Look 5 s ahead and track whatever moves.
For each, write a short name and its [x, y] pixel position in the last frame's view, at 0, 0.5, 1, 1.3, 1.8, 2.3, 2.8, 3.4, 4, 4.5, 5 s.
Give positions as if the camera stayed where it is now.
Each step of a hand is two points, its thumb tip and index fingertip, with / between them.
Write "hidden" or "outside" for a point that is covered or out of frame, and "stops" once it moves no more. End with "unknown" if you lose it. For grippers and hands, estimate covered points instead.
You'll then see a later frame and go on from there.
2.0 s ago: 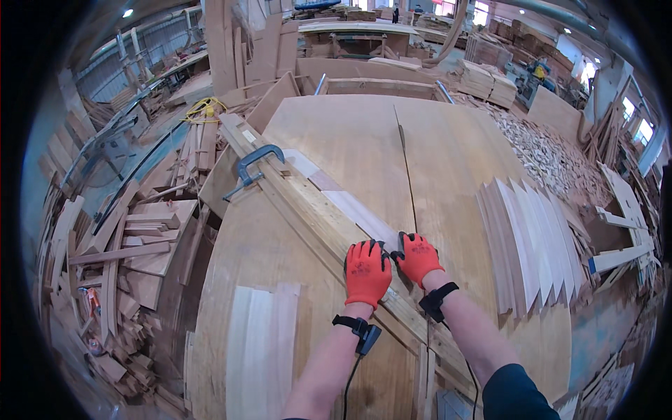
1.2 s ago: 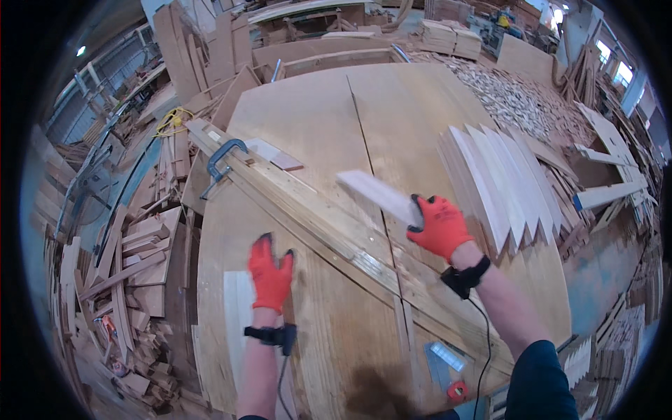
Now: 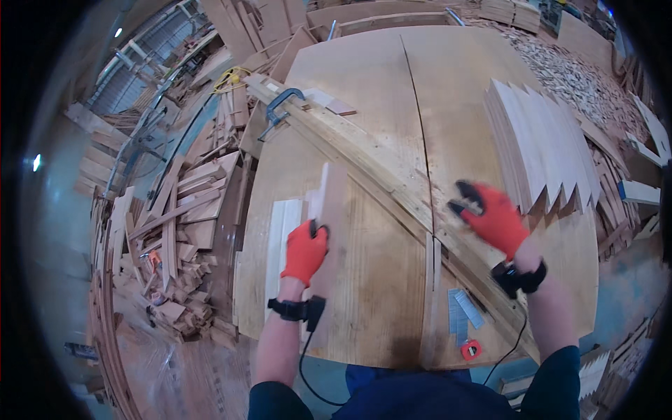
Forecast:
pinkish wooden slat: [329, 244] [429, 174] [467, 194] [472, 202] [472, 198] [466, 145] [458, 103] [453, 91] [449, 91] [445, 75] [456, 88]
plywood sliding saw table with diagonal fence: [415, 173] [415, 173] [415, 173] [415, 173] [416, 172] [415, 133] [412, 97] [409, 78] [402, 70] [406, 69] [414, 70]
left hand: [323, 228]/[318, 234] [370, 181]/[362, 174] [376, 176]/[370, 157] [376, 178]/[369, 157] [373, 174]/[367, 152] [379, 122]/[374, 108] [381, 83]/[375, 73] [378, 76]/[373, 66] [373, 78]/[370, 68] [381, 74]/[376, 63] [419, 77]/[408, 68]
right hand: [455, 209]/[461, 187] [454, 219]/[463, 177] [484, 225]/[492, 202] [483, 224]/[491, 205] [479, 220]/[486, 202] [474, 160]/[478, 147] [464, 111]/[467, 100] [455, 96]/[459, 90] [450, 97]/[455, 91] [455, 86]/[461, 78] [467, 109]/[475, 98]

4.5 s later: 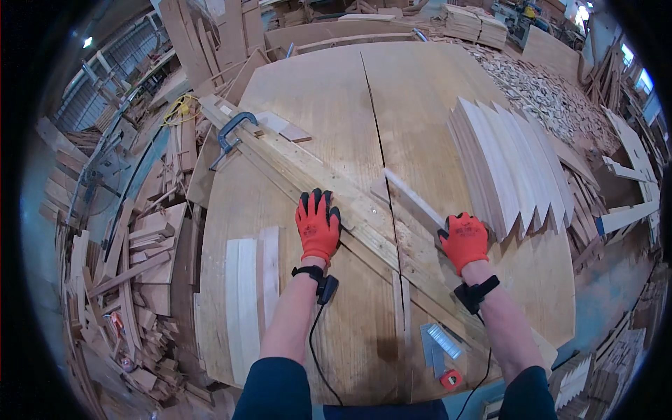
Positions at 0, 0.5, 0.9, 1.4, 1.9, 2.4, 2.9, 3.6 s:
pinkish wooden slat: [430, 212] [444, 235] [454, 256] [456, 260] [444, 235] [378, 200] [370, 198] [370, 194]
small pinkish wood offcut: [379, 190] [379, 190] [414, 265] [462, 386] hidden hidden hidden hidden
plywood sliding saw table with diagonal fence: [373, 199] [385, 212] [385, 212] [385, 212] [385, 212] [385, 212] [385, 212] [387, 217]
left hand: [335, 214]/[326, 192] [393, 227]/[376, 205] [397, 225]/[381, 202] [408, 368]/[431, 343] [431, 265]/[432, 227] [350, 224]/[343, 202] [360, 224]/[359, 205] [356, 219]/[356, 198]
right hand: [443, 239]/[453, 222] [454, 276]/[467, 252] [476, 320]/[497, 294] [473, 316]/[493, 290] [469, 295]/[491, 268] [429, 249]/[438, 223] [428, 241]/[436, 226] [434, 252]/[440, 239]

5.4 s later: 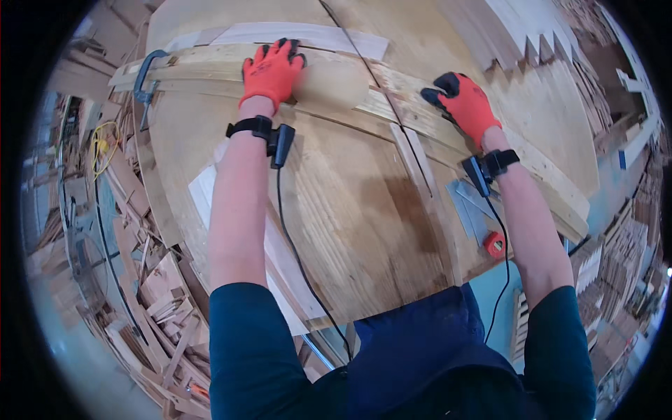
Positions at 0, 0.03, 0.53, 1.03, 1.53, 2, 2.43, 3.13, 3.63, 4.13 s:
pinkish wooden slat: [304, 36] [306, 37] [302, 61] [302, 65] [280, 77] [274, 78] [290, 65] outside outside outside
whitish wooden slat: [200, 208] [200, 208] [200, 208] [200, 208] [200, 208] [200, 208] [200, 208] [200, 208] [200, 247] outside
small pinkish wood offcut: hidden hidden hidden [365, 97] [399, 74] outside stops
plywood sliding saw table with diagonal fence: [352, 68] [353, 69] [339, 71] [327, 67] [323, 82] [319, 76] stops
left hand: [301, 57]/[288, 39] [300, 58]/[287, 41] [297, 77]/[285, 61] [300, 81]/[287, 66] [304, 81]/[288, 67] [302, 78]/[280, 69] [301, 85]/[283, 74] [267, 249]/[217, 258] [238, 250]/[209, 246] [300, 50]/[265, 63]
right hand: [433, 92]/[442, 84] [434, 93]/[441, 85] [429, 101]/[438, 92] [380, 67]/[394, 52] outside [323, 74]/[318, 54] [341, 68]/[337, 45] [489, 10]/outside [482, 15]/outside [409, 51]/[393, 23]

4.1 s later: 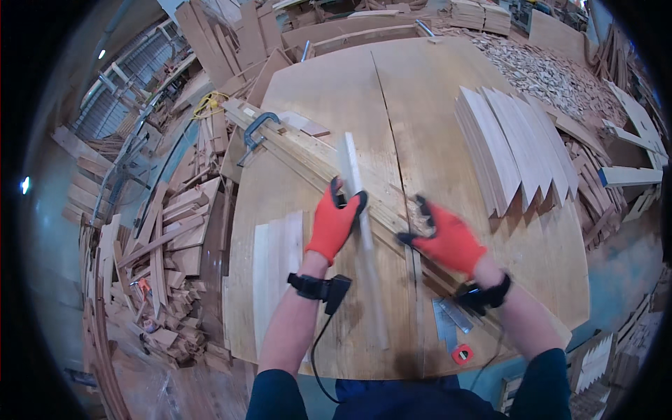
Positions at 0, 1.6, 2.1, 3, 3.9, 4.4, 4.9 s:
whitish wooden slat: [364, 231] [443, 203] [434, 196] [421, 178] [424, 170] [414, 149] [428, 142]
plywood sliding saw table with diagonal fence: [388, 184] [393, 185] [390, 180] [380, 162] [382, 144] [380, 138] [388, 148]
left hand: [362, 195]/[345, 182] [352, 209]/[334, 191] [348, 197]/[333, 180] [340, 179]/[330, 167] [342, 176]/[331, 162] [341, 155]/[333, 143] [351, 147]/[340, 132]
right hand: [412, 232]/[427, 195] [459, 225]/[463, 202] [454, 219]/[459, 197] [431, 194]/[441, 185] [428, 188]/[440, 180] [427, 170]/[440, 157] [428, 179]/[439, 164]

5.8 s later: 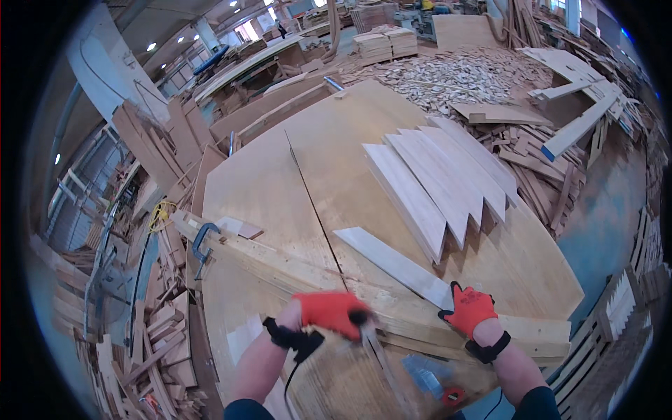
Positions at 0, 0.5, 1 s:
whitish wooden slat: [401, 268] [375, 266] [317, 251]
left hand: [355, 335]/[369, 317] [341, 273]/[331, 246] [305, 272]/[298, 257]
right hand: [443, 317]/[459, 285] [412, 305]/[426, 274] [372, 275]/[368, 250]

